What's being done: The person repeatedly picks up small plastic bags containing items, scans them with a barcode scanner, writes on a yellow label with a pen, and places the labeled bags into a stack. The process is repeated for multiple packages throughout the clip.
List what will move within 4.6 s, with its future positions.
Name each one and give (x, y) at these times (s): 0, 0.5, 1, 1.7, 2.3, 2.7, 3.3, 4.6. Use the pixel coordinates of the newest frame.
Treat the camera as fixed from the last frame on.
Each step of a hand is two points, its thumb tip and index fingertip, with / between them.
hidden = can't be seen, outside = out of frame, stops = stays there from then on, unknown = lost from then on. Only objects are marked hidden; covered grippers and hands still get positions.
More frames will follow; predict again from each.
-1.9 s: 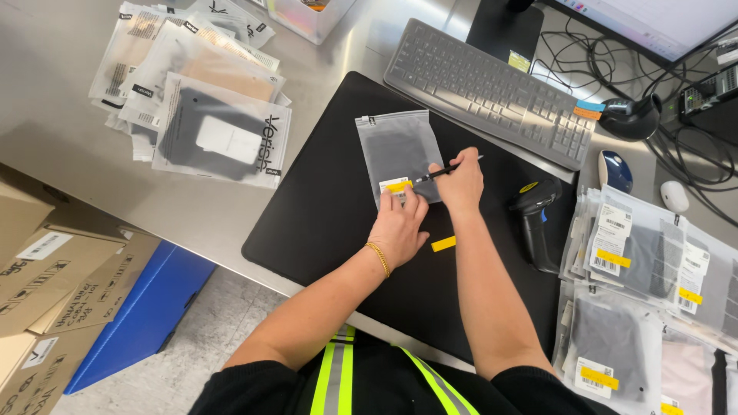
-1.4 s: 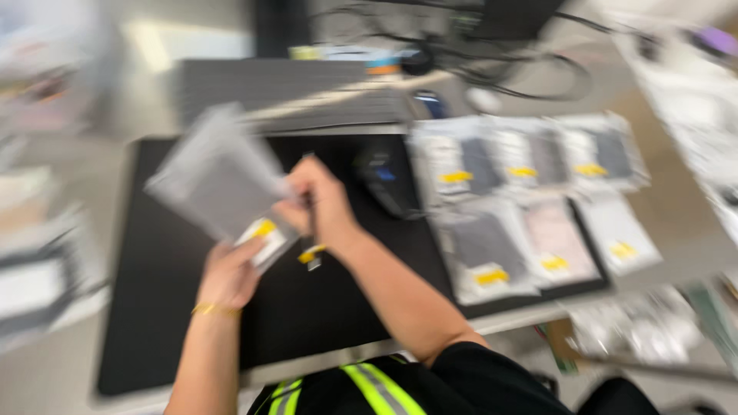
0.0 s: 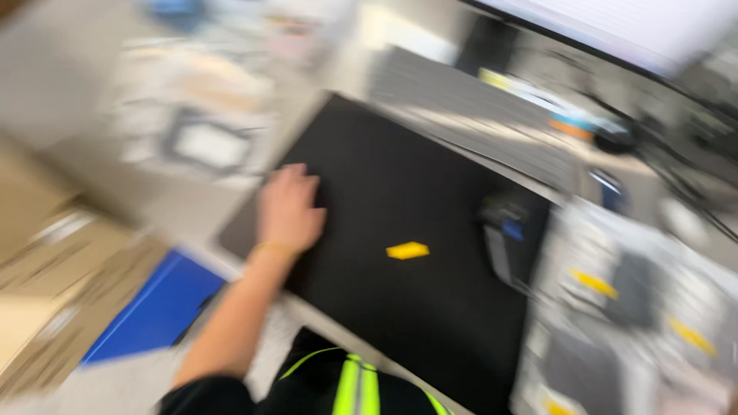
frosted bag with dark gray item: (210, 144) (192, 145) (334, 159) (321, 180) stops
black pen: hidden (482, 245) (496, 247) (437, 257) (475, 263) (422, 281) (441, 283) (458, 283)
black barcode scanner: (505, 234) (493, 209) (503, 220) (397, 234) (463, 235) (479, 230) stops
yellow sticky label pad: (407, 250) (407, 250) (407, 250) (407, 250) (392, 286) (402, 273) (409, 260) (407, 267)
left hand: (317, 210)/(308, 179) (166, 150)/(118, 136) (373, 191)/(375, 175) (384, 286)/(387, 249) (397, 282)/(406, 283) (391, 306)/(407, 282) (394, 298)/(410, 270) (390, 304)/(406, 281)

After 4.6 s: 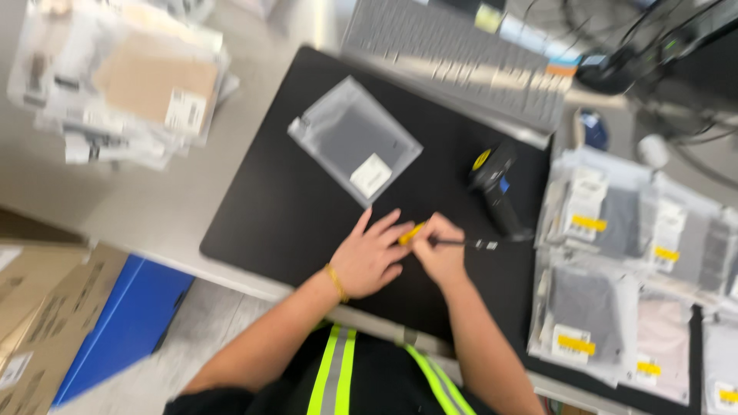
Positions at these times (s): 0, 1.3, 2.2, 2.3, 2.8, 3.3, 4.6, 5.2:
right hand: (415, 233)/(420, 238) (446, 222)/(431, 222) (421, 234)/(425, 238) (421, 234)/(425, 238) (425, 232)/(430, 236) (431, 225)/(430, 222) (426, 235)/(432, 238) (432, 233)/(437, 237)

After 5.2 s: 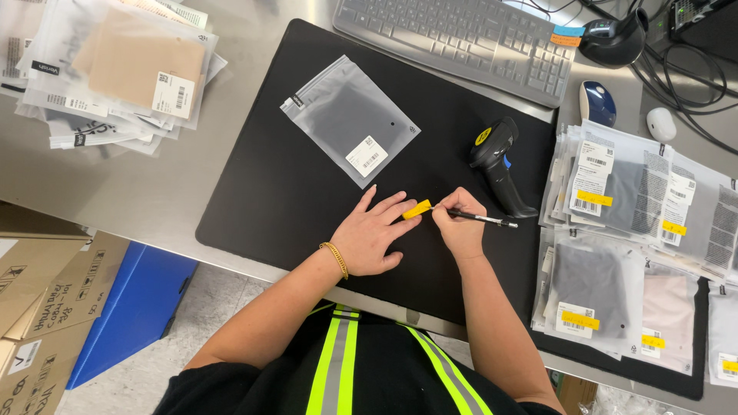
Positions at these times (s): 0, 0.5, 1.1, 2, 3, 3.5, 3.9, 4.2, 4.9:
frosted bag with dark gray item: (349, 120) (349, 120) (349, 120) (431, 87) (706, 232) stops
frosted bag with beige item: (130, 63) (130, 63) (130, 63) (130, 63) (130, 63) (130, 63) (69, 89) (115, 78) (326, 138)
black pen: (476, 217) (465, 234) (451, 176) (456, 148) (574, 212) (539, 208) (512, 204) (493, 201) (477, 202)
black barcode scanner: (497, 164) (497, 164) (497, 164) (497, 164) (497, 164) (497, 164) (497, 164) (490, 178) (420, 197)
yellow sticky label pad: (417, 209) (417, 209) (420, 207) (406, 220) stops
yellow sticky label: hidden (417, 208) (400, 165) (431, 140) (693, 250) stops
right hand: (437, 207)/(444, 210) (451, 203)/(441, 197) (419, 157)/(440, 157) (457, 115)/(471, 111) (583, 201)/(614, 197) (652, 187)/(666, 181) unknown

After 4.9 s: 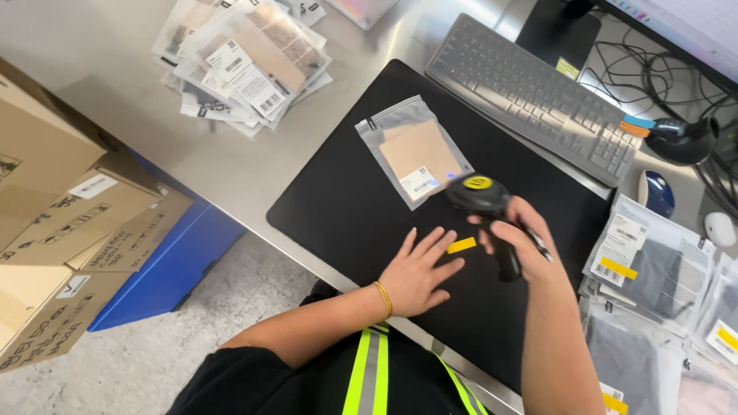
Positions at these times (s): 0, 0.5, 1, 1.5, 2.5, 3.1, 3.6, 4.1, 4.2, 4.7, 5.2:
black pen: (534, 240) (524, 241) (518, 269) (518, 285) (510, 289) (503, 279) (508, 278) (514, 281) (515, 280) (515, 282) (521, 283)
black barcode scanner: (489, 216) (518, 213) (555, 230) stops
left hand: (445, 300)/(460, 262) (428, 254)/(428, 218) (436, 293)/(456, 268) (429, 289)/(451, 262) (427, 282)/(454, 256) stops
right hand: (498, 225)/(512, 228) (506, 231)/(533, 229) (518, 236)/(525, 245) (482, 251)/(478, 249) (473, 258)/(477, 259) (469, 255)/(472, 262) (473, 254)/(475, 260) (478, 255)/(481, 261) (479, 256)/(481, 261) (481, 256)/(482, 263) (487, 257)/(489, 264)

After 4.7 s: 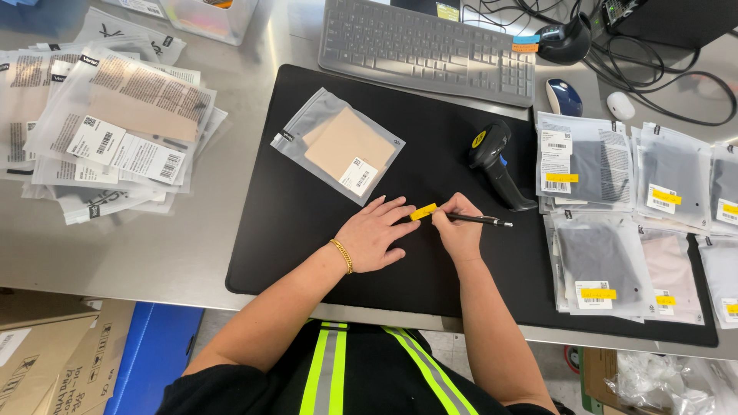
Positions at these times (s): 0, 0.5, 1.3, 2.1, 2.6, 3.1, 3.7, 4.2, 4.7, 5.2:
frosted bag with beige item: (340, 145) (340, 145) (340, 145) (340, 145) (327, 142) (446, 94) (600, 168) (577, 163) stops
printed bag with beige item and long label: (128, 116) (128, 116) (128, 116) (128, 116) (128, 116) (128, 116) (128, 116) (104, 127) (133, 107) (330, 128)
black pen: (475, 219) (480, 218) (458, 241) (458, 198) (392, 136) (495, 139) (487, 171) (481, 194) (480, 191) (479, 187)
black barcode scanner: (496, 164) (496, 164) (496, 164) (496, 164) (496, 164) (496, 164) (496, 164) (471, 161) (475, 161) (477, 162)
yellow sticky label: hidden hidden (426, 217) (404, 191) (353, 172) (445, 138) (587, 190) (576, 181) stops
left hand: (401, 254)/(416, 223) (402, 254)/(416, 223) (401, 258)/(416, 228) (406, 261)/(416, 222) (391, 222)/(367, 183) (390, 220)/(377, 173) (383, 214)/(363, 165) (163, 133)/(138, 116) (76, 74)/(87, 78) (289, 82)/(291, 80)
right hand: (437, 210)/(442, 215) (443, 208)/(447, 214) (448, 208)/(442, 200) (418, 185)/(441, 177) (378, 139)/(393, 124) (500, 111)/(504, 118) (615, 181)/(652, 177) (463, 191)/(484, 190) (467, 192)/(485, 188) (469, 182)/(489, 175)

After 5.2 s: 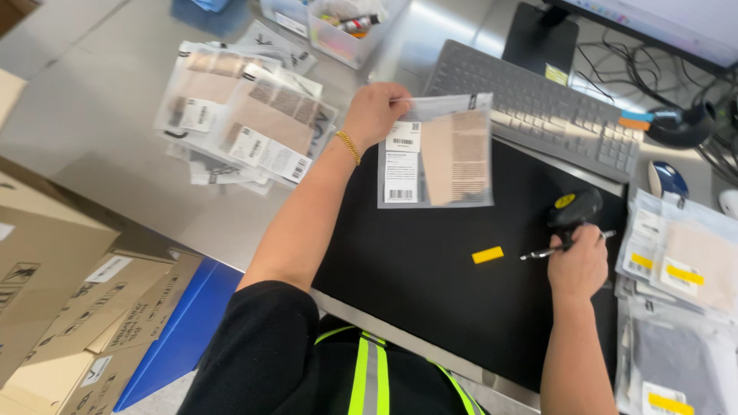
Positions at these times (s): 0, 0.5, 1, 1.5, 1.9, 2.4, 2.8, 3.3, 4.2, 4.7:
printed bag with beige item and long label: (436, 152) (430, 162) (425, 160) (428, 167) stops
black pen: (563, 247) (467, 255) (527, 253) (528, 275) (532, 283) (526, 274) (525, 270) (523, 268) (533, 269) (530, 270)
black barcode scanner: (574, 221) (437, 231) (522, 218) (586, 238) stops
left hand: (406, 102)/(407, 100) (407, 120)/(407, 120) (414, 159)/(412, 127) (461, 299)/(481, 268) (449, 294)/(474, 263) (449, 286)/(474, 256) stops
right hand: (552, 239)/(578, 238) (442, 241)/(458, 241) (508, 239)/(534, 235) (532, 244)/(540, 248) (500, 255)/(491, 255) (483, 253)/(487, 252) (485, 250)/(490, 256) (484, 249)/(489, 256) (496, 243)/(501, 250) (487, 248)/(490, 247)

